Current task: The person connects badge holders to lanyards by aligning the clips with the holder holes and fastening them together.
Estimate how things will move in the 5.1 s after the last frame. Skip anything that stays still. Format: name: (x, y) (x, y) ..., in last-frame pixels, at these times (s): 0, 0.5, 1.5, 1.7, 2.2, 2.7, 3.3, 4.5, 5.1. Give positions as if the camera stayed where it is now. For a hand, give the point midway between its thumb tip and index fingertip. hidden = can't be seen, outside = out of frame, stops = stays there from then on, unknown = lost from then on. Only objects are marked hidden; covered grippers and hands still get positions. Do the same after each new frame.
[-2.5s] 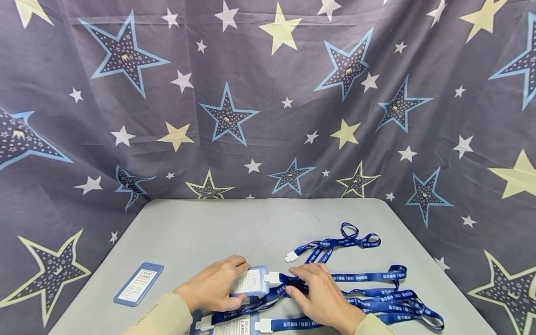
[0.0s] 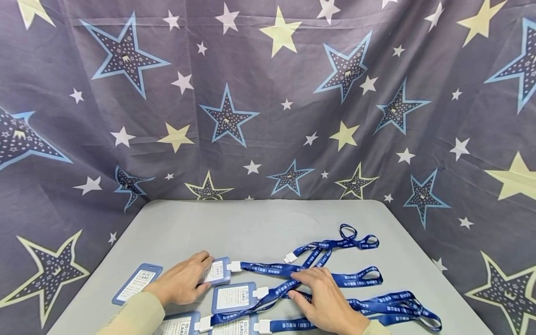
blue badge holder with lanyard attached: (214, 271) (210, 273) (208, 276) (198, 277) stops
left hand: (207, 270) (202, 271) (204, 269) (209, 269) (218, 273) (222, 276) (228, 282) (237, 290) (240, 293)
right hand: (283, 282) (283, 283) (284, 283) (284, 283) (284, 282) (286, 279) (287, 275) (285, 262) (286, 257)

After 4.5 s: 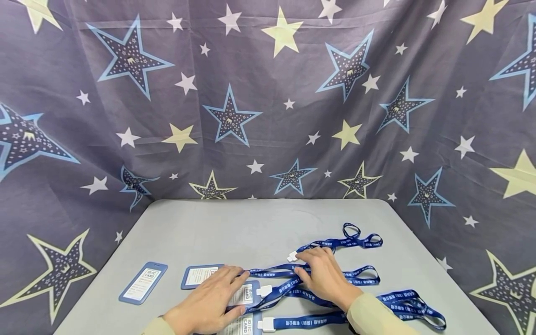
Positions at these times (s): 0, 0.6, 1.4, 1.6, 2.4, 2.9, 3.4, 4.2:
left hand: (241, 288) (244, 291) (246, 292) (245, 292) (244, 292) (242, 291) (234, 285) (218, 278)

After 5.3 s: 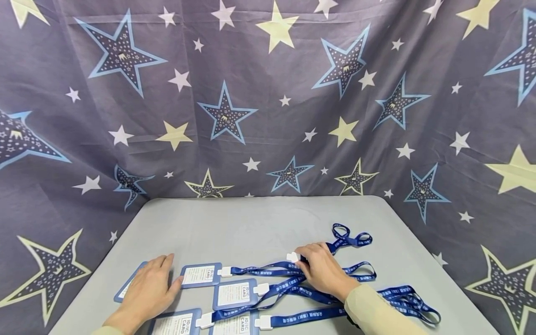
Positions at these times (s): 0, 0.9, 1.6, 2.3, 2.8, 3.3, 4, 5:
blue badge holder with white card: (130, 283) (148, 275) (145, 276) (147, 276) (148, 277) (156, 273) (176, 268) (200, 271)
left hand: (172, 265) (141, 274) (136, 283) (134, 285) (136, 287) (148, 281) (169, 278) (192, 277)

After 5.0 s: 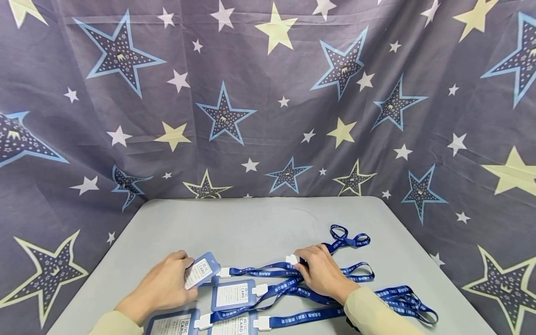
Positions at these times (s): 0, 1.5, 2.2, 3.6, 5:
blue badge holder with white card: (199, 272) (226, 273) (234, 279) (245, 283) (251, 284)
blue lanyard with white clip: (336, 246) (335, 247) (333, 249) (330, 254) (327, 256)
left hand: (190, 278) (216, 277) (224, 280) (234, 284) (241, 284)
right hand: (286, 260) (285, 261) (282, 264) (279, 270) (274, 278)

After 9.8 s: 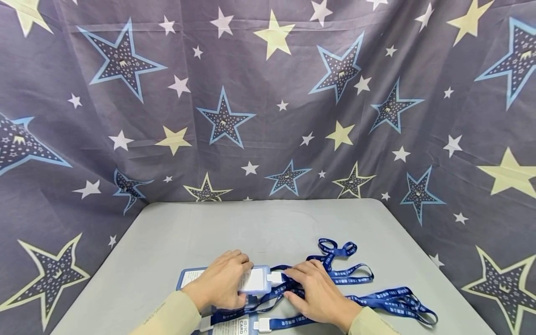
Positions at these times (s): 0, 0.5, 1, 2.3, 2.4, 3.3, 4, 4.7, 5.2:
blue badge holder with white card: (253, 280) (252, 272) (248, 262) (254, 256) (255, 256) (253, 260) stops
blue lanyard with white clip: (327, 260) (324, 258) (322, 257) (318, 257) stops
left hand: (242, 280) (240, 271) (239, 262) (243, 257) (244, 259) (249, 252) (243, 254) (238, 255) (230, 256)
right hand: (278, 280) (281, 279) (284, 280) (283, 285) (284, 285) (286, 280) (293, 271) (298, 266) (305, 263)

